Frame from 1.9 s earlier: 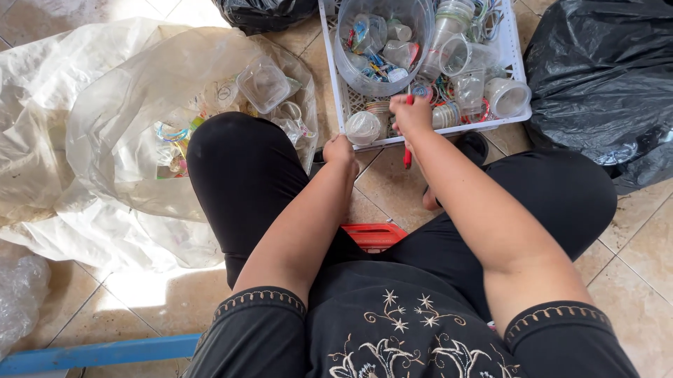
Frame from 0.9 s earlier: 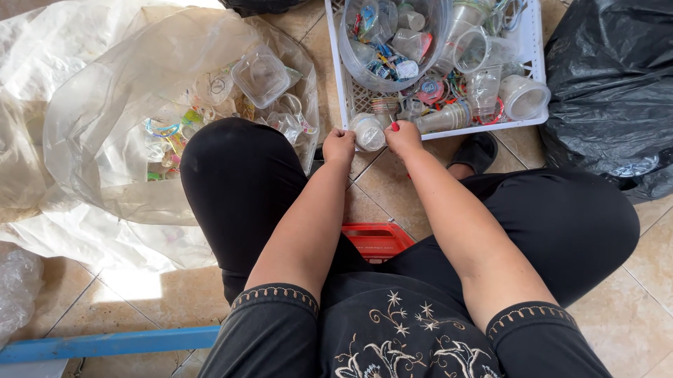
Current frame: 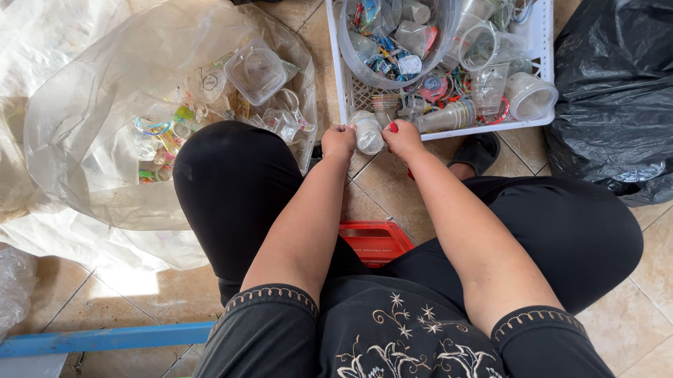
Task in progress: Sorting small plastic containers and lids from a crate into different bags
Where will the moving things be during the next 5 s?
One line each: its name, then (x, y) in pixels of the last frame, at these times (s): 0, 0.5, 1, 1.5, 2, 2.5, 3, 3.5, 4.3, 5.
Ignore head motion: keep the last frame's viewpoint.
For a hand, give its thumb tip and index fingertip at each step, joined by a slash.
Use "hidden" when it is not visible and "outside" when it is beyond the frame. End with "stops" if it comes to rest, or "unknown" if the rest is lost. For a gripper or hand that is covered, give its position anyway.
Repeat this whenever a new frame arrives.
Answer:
red utility knife: (400, 145) (395, 145) (405, 146) (438, 156) (462, 146) (467, 149) (465, 146) (467, 147) (465, 146) (469, 152)
large clear plastic cup: hidden hidden hidden hidden hidden (159, 206) (159, 206) (153, 204) (158, 202) (312, 160)
left hand: (353, 127)/(352, 132) (351, 130)/(350, 134) (349, 129)/(348, 130) (390, 85)/(387, 60) (200, 168)/(197, 160) (180, 169)/(170, 167) (206, 189)/(200, 193) (169, 197)/(161, 207) (187, 189)/(166, 200) (287, 135)/(288, 101)
right hand: (385, 135)/(386, 139) (385, 137)/(387, 140) (386, 133)/(389, 136) (419, 133)/(419, 126) (442, 104)/(445, 104) (454, 109)/(455, 108) (452, 105)/(455, 103) (455, 108)/(457, 107) (452, 107)/(453, 105) (421, 155)/(420, 84)

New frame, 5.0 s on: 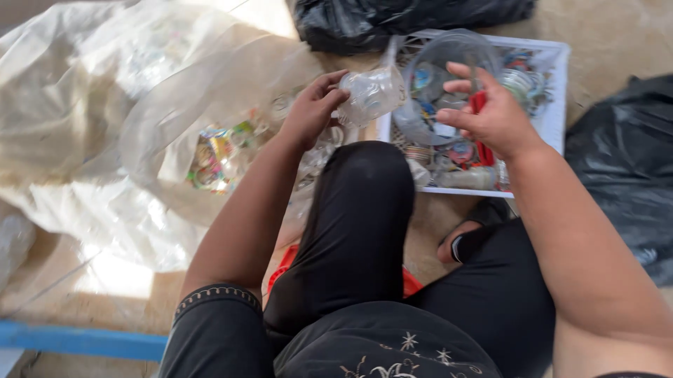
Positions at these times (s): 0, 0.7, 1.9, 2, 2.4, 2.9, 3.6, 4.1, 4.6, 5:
red utility knife: (481, 124) (558, 156) (567, 161) (571, 155) (577, 179) (544, 178) (646, 140) (580, 122) (543, 134) (552, 146)
large clear plastic cup: (371, 93) (530, 109) (557, 112) (564, 102) (532, 100) (521, 108) (517, 104) (517, 107) (513, 117) (517, 111)
stack of large clear plastic cups: (535, 170) (535, 170) (535, 170) (535, 170) (535, 170) (538, 171) (602, 110) (539, 113) (522, 120) (525, 112)
left hand: (342, 95)/(347, 75) (490, 116)/(495, 85) (526, 159)/(523, 74) (528, 142)/(531, 72) (518, 113)/(495, 88) (514, 116)/(484, 94) (497, 140)/(509, 85) (507, 146)/(521, 87) (508, 152)/(517, 94) (509, 146)/(518, 84)
right hand: (446, 120)/(452, 70) (549, 114)/(544, 102) (577, 112)/(549, 120) (579, 104)/(552, 120) (564, 189)/(571, 180) (543, 187)/(549, 168) (634, 109)/(627, 110) (552, 111)/(549, 109) (507, 122)/(517, 119) (541, 108)/(533, 123)

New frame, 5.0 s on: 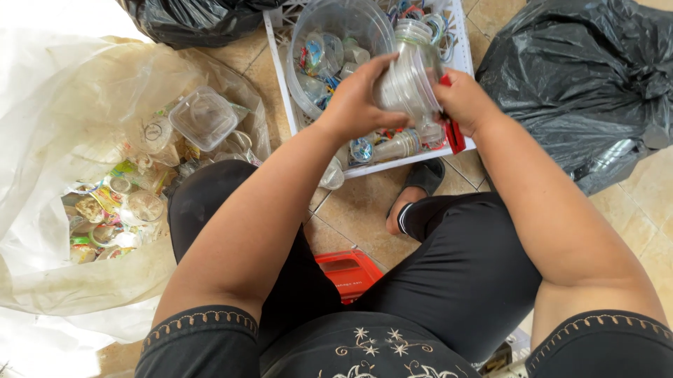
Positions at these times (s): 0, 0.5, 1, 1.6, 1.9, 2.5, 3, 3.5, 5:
red utility knife: (448, 111) (449, 101) (477, 107) (382, 154) (365, 159) (366, 148) (416, 117) (381, 135) (417, 90)
large clear plastic cup: (400, 90) (395, 90) (425, 93) (461, 132) stops
stack of large clear plastic cups: (409, 88) (398, 87) (431, 90) (464, 133) stops
small clear cup with blue Aqua seal: (362, 149) (362, 149) (362, 149) (362, 149) (357, 150) (348, 154) (369, 104) (352, 114) (395, 57)
left hand: (405, 127)/(395, 55) (387, 86)/(374, 68) (388, 69)/(359, 53) (363, 63)/(344, 47) (356, 64)/(340, 46) (349, 59)/(333, 40) (355, 79)/(343, 60) (346, 67)/(333, 46) (365, 51)/(354, 54)
right hand: (427, 73)/(425, 89) (416, 82)/(419, 72) (451, 91)/(452, 80) (378, 164)/(387, 157) (367, 163)/(368, 160) (368, 153)/(370, 149) (389, 103)/(396, 98) (363, 117)/(366, 112) (397, 58)/(400, 67)

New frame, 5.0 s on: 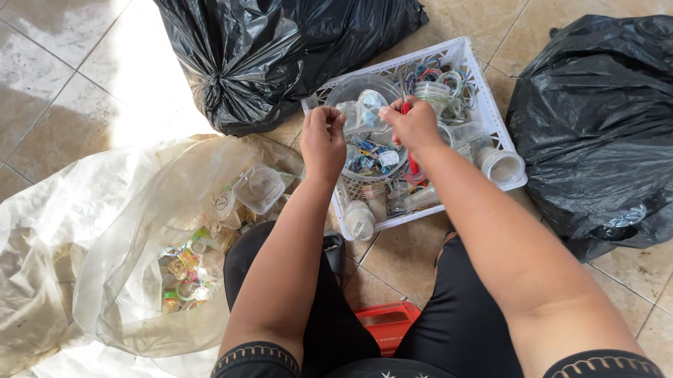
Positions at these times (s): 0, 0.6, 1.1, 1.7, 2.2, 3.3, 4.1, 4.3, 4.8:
red utility knife: (409, 132) (417, 123) (411, 120) (412, 129) (415, 137) (421, 135) (414, 137) (410, 140) (386, 143)
small clear cup with blue Aqua seal: (361, 113) (380, 117) (373, 116) (367, 116) (366, 117) (370, 108) (372, 114) (367, 125) (354, 116)
left hand: (344, 113)/(336, 118) (369, 130)/(352, 131) (356, 129)/(341, 118) (366, 129)/(341, 110) (361, 130)/(341, 108) (337, 120)/(342, 118) (378, 159)/(339, 87) (378, 156)/(357, 98) (352, 137)/(349, 92)
right hand: (383, 111)/(389, 117) (395, 115)/(393, 114) (394, 109)/(395, 113) (385, 108)/(390, 114) (376, 117)/(385, 118) (388, 112)/(390, 117) (388, 114)/(390, 118) (383, 121)/(385, 124) (376, 146)/(369, 126)

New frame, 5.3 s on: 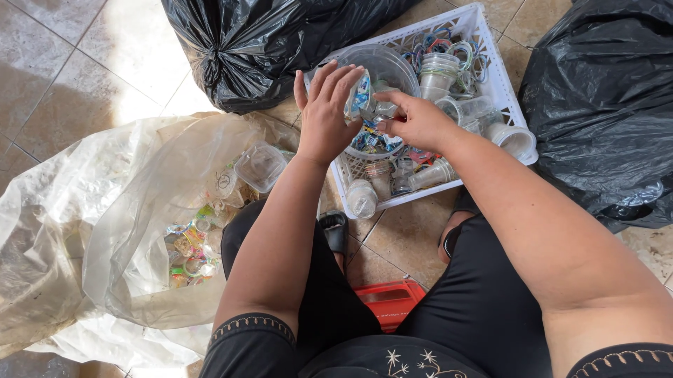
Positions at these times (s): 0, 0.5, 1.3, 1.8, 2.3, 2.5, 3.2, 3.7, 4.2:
red utility knife: (393, 120) (394, 117) (392, 115) (391, 116) (387, 117) (387, 118) (387, 118) (410, 137) (411, 127)
small clear cup with blue Aqua seal: (355, 93) (354, 96) (354, 101) (350, 103) (346, 100) (340, 94) (351, 100) (357, 102) (351, 98)
left hand: (360, 116)/(361, 70) (363, 120)/(354, 75) (361, 126)/(358, 79) (360, 132)/(351, 81) (358, 128)/(342, 82) (359, 117)/(340, 80) (361, 126)/(350, 81) (359, 127)/(352, 80) (362, 124)/(345, 80)
right hand: (383, 128)/(376, 99) (383, 125)/(374, 100) (386, 128)/(373, 103) (386, 130)/(370, 103) (385, 123)/(369, 110) (382, 114)/(365, 100) (383, 121)/(372, 97) (376, 117)/(375, 92) (389, 112)/(383, 87)

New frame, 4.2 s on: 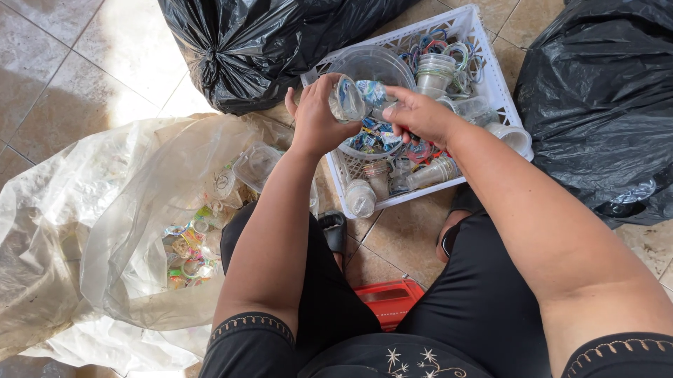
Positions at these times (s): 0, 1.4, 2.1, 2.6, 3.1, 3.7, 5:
red utility knife: (408, 128) (389, 113) (409, 123) (421, 129) (394, 131) hidden hidden
small clear cup with blue Aqua seal: (348, 100) (342, 97) (347, 90) (347, 88) (350, 86) (347, 88) (350, 92)
left hand: (359, 125)/(342, 81) (361, 120)/(344, 84) (361, 109)/(359, 106) (355, 105)/(351, 103) (362, 112)/(356, 110) stops
right hand: (386, 113)/(380, 89) (381, 108)/(368, 93) (380, 108)/(369, 95) (403, 102)/(408, 84) (375, 112)/(371, 94) (375, 114)/(368, 89) (380, 113)/(375, 91)

